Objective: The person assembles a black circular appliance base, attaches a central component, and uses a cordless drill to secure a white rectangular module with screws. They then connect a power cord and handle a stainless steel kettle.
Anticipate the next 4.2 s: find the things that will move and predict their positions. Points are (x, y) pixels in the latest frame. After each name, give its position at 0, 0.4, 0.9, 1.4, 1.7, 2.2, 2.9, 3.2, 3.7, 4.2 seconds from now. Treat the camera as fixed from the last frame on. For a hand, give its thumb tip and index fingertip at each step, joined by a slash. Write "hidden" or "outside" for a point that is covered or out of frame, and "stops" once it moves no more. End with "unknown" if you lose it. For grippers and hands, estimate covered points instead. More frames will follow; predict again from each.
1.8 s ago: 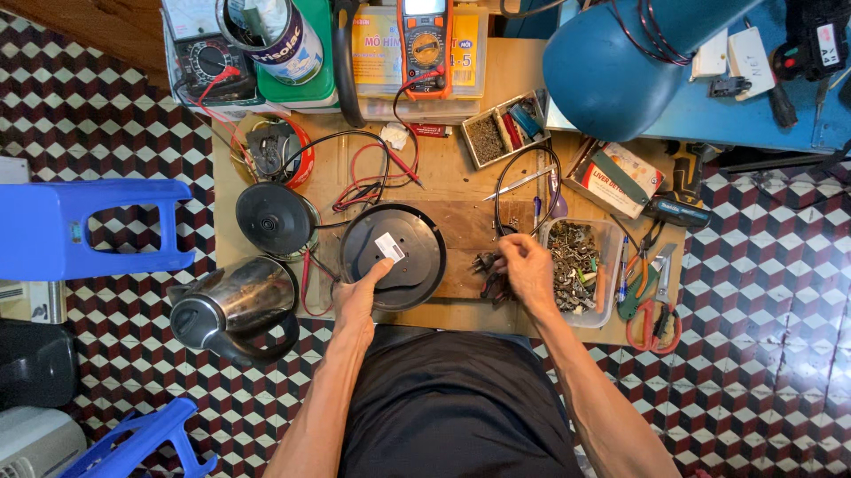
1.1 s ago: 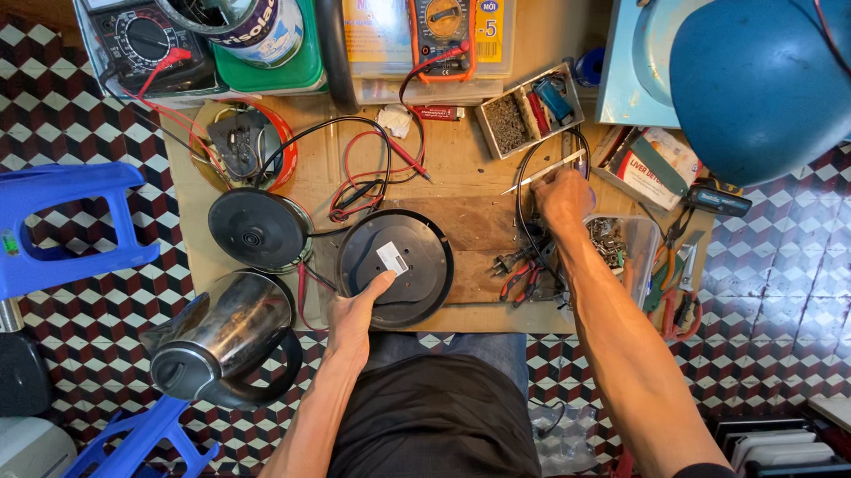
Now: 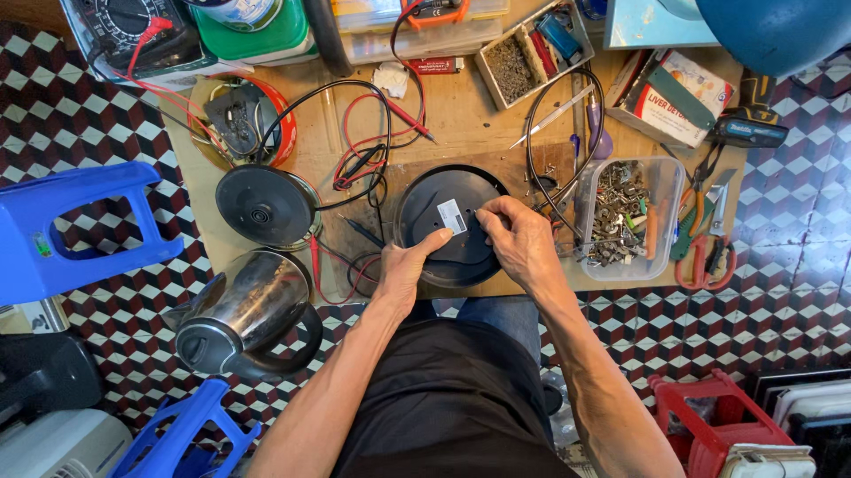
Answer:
black round kettle base with white label: (453, 226) (461, 229) (454, 232) (449, 229) (451, 228) (442, 235) (464, 211) (481, 205) (487, 219) (545, 134)
yellow and black cordless drill: (751, 109) (751, 109) (751, 109) (751, 109) (751, 109) (751, 109) (751, 109) (705, 107) (707, 121) outside
left hand: (445, 237)/(444, 230) (454, 240)/(444, 230) (450, 241)/(440, 233) (444, 238)/(437, 227) (446, 237)/(438, 226) (442, 245)/(428, 238) (461, 220)/(447, 213) (481, 212)/(459, 200) (487, 227)/(472, 222) (545, 140)/(523, 151)
right hand: (483, 214)/(484, 217) (479, 221)/(485, 220) (478, 219)/(485, 215) (477, 228)/(475, 212) (475, 231)/(471, 214) (468, 223)/(473, 219) (696, 171)/(689, 169) (699, 91)/(719, 85) (672, 119)/(674, 120) (794, 246)/(807, 242)

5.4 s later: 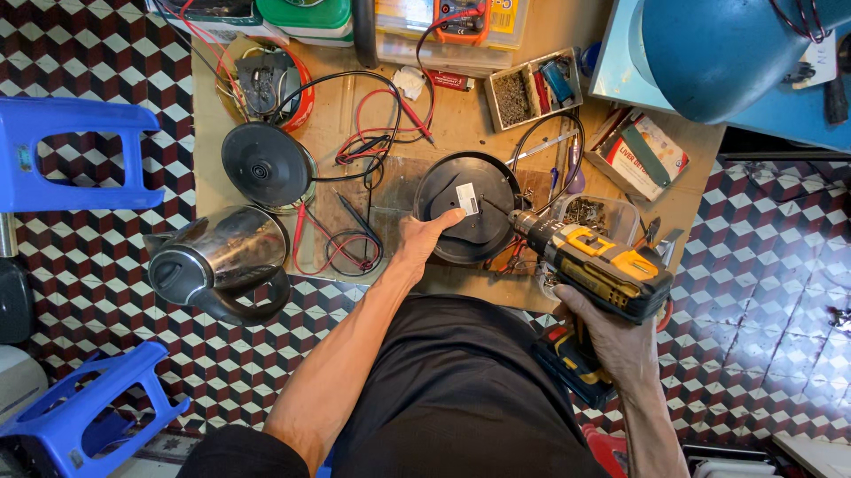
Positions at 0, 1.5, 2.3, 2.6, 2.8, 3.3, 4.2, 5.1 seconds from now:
left hand: (459, 215)/(446, 215) (467, 226)/(454, 234) (463, 221)/(432, 225) (470, 224)/(456, 219) (473, 224)/(461, 218) (466, 220)/(455, 214) stops
right hand: (563, 292)/(572, 278) (562, 278)/(567, 283) (557, 282)/(564, 289) (563, 280)/(566, 285) (570, 278)/(571, 274) (581, 274)/(580, 268) (593, 278)/(591, 265) (591, 278)/(593, 269)

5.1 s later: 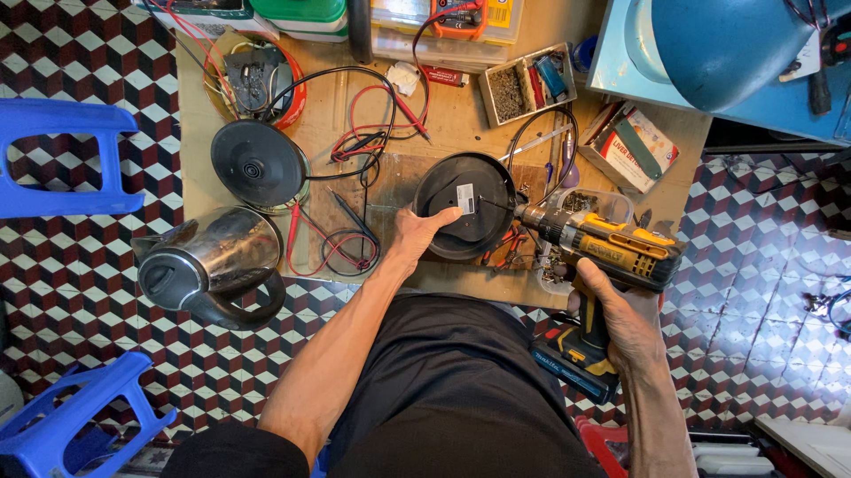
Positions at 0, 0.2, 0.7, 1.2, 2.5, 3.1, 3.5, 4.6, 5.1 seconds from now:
black round kettle base with white label: (465, 206) (465, 206) (461, 207) (464, 208) (459, 215) (457, 215) (456, 227) (467, 218) (467, 217)
yellow and black cordless drill: (601, 267) (600, 267) (596, 265) (594, 264) (569, 245) (559, 234) (536, 246) (556, 283) (555, 280)
left hand: (457, 214)/(445, 204) (456, 214)/(444, 205) (453, 215)/(441, 206) (457, 217)/(443, 209) (454, 221)/(435, 220) (453, 222)/(436, 212) (450, 229)/(443, 218) (460, 222)/(452, 224) (461, 222)/(452, 226)
right hand: (581, 270)/(582, 261) (579, 267)/(578, 262) (579, 268)/(578, 260) (565, 271)/(567, 270) (535, 261)/(546, 260) (525, 255)/(532, 234) (521, 271)/(532, 228) (535, 308)/(546, 289) (535, 307)/(543, 286)

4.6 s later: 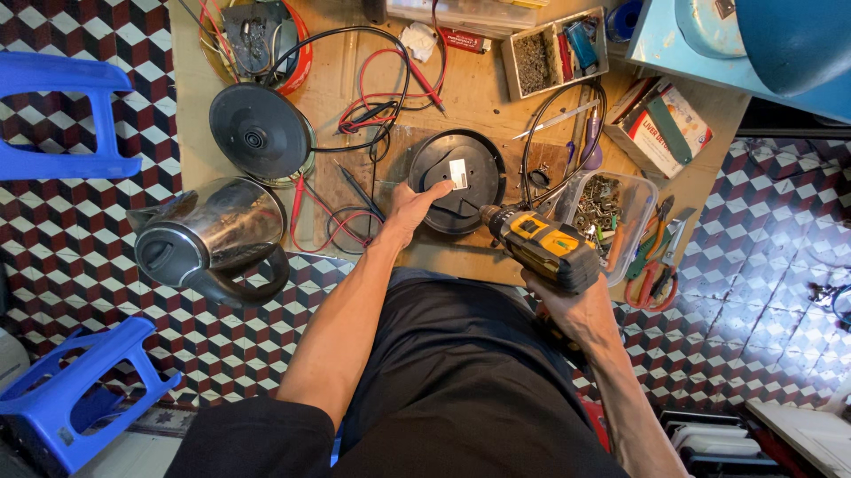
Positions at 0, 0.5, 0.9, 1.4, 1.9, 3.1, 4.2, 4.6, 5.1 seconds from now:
yellow and black cordless drill: (545, 251) (544, 248) (535, 257) (543, 237) (543, 235) (531, 234) (600, 199) (603, 184) (604, 205)
left hand: (448, 186)/(441, 189) (450, 186)/(441, 191) (449, 186)/(439, 191) (449, 184)/(439, 175) (450, 183)/(439, 176) (447, 180)/(436, 173) (429, 196)/(420, 185) (429, 196)/(420, 184) (423, 198)/(410, 187)
right hand: (522, 276)/(535, 257) (523, 275)/(532, 254) (518, 282)/(526, 265) (520, 259)/(525, 240) (518, 260)/(525, 234) (514, 258)/(521, 233) (562, 217)/(579, 193) (570, 198)/(592, 178) (568, 223)/(577, 210)

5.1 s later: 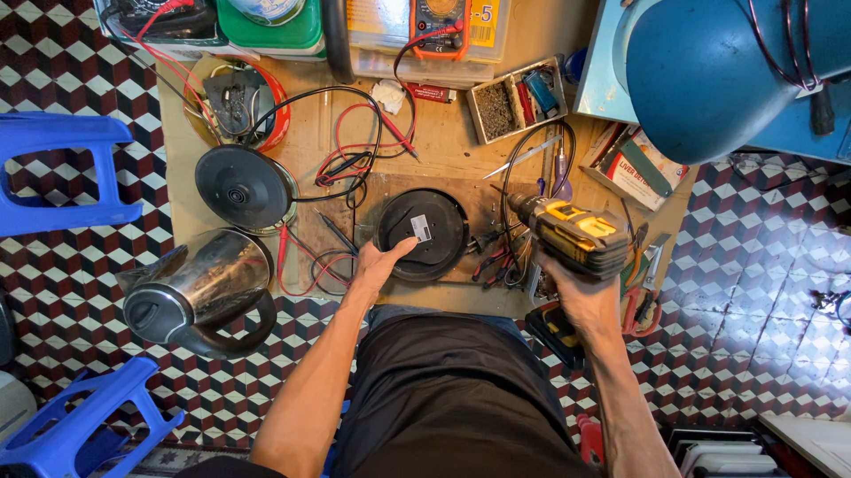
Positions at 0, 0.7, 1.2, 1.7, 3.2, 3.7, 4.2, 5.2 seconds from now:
black round kettle base with white label: (422, 235) (447, 216) (447, 216) (447, 216) (453, 227) (456, 231) (461, 240) (467, 235)
yellow and black cordless drill: (574, 240) (560, 240) (566, 272) (581, 279) (547, 281) (546, 283) (535, 274) (530, 268)
left hand: (413, 244)/(402, 233) (384, 229)/(366, 217) (445, 188)/(450, 189) (438, 188)/(442, 185) (414, 220)/(392, 206) (423, 215)/(390, 204) (430, 224)/(415, 211) (435, 219)/(402, 199)
right hand: (544, 259)/(552, 246) (531, 258)/(540, 245) (532, 298)/(537, 275) (542, 298)/(545, 279) (518, 298)/(521, 284) (519, 300)/(522, 288) (509, 292)/(515, 273) (505, 284)/(509, 268)

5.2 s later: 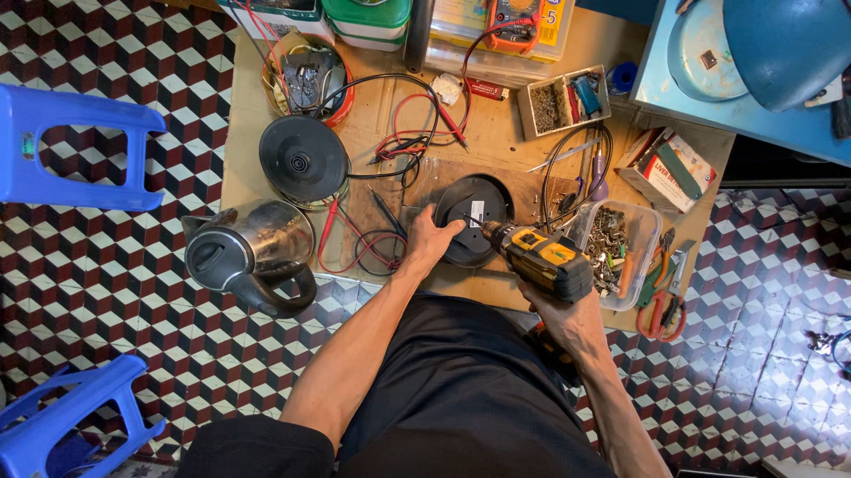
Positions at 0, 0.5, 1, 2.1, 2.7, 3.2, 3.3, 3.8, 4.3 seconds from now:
black round kettle base with white label: (473, 219) (473, 216) (471, 213) (426, 197) (670, 171) (753, 182) (790, 175) (827, 123) outside
yellow and black cordless drill: (543, 263) (545, 257) (549, 252) (609, 309) outside outside outside outside outside
left hand: (462, 225)/(433, 206) (460, 219)/(429, 196) (459, 214)/(445, 199) (409, 204)/(393, 193) (636, 201)/(677, 196) (687, 211)/(721, 178) (735, 211)/(775, 176) outside (744, 207)/(756, 142)
right hand: (524, 287)/(530, 272) (519, 277)/(521, 267) (520, 273)/(520, 264) (546, 327)/(556, 284) (756, 319)/(754, 303) (728, 213)/(704, 212) (730, 202)/(713, 198) outside outside

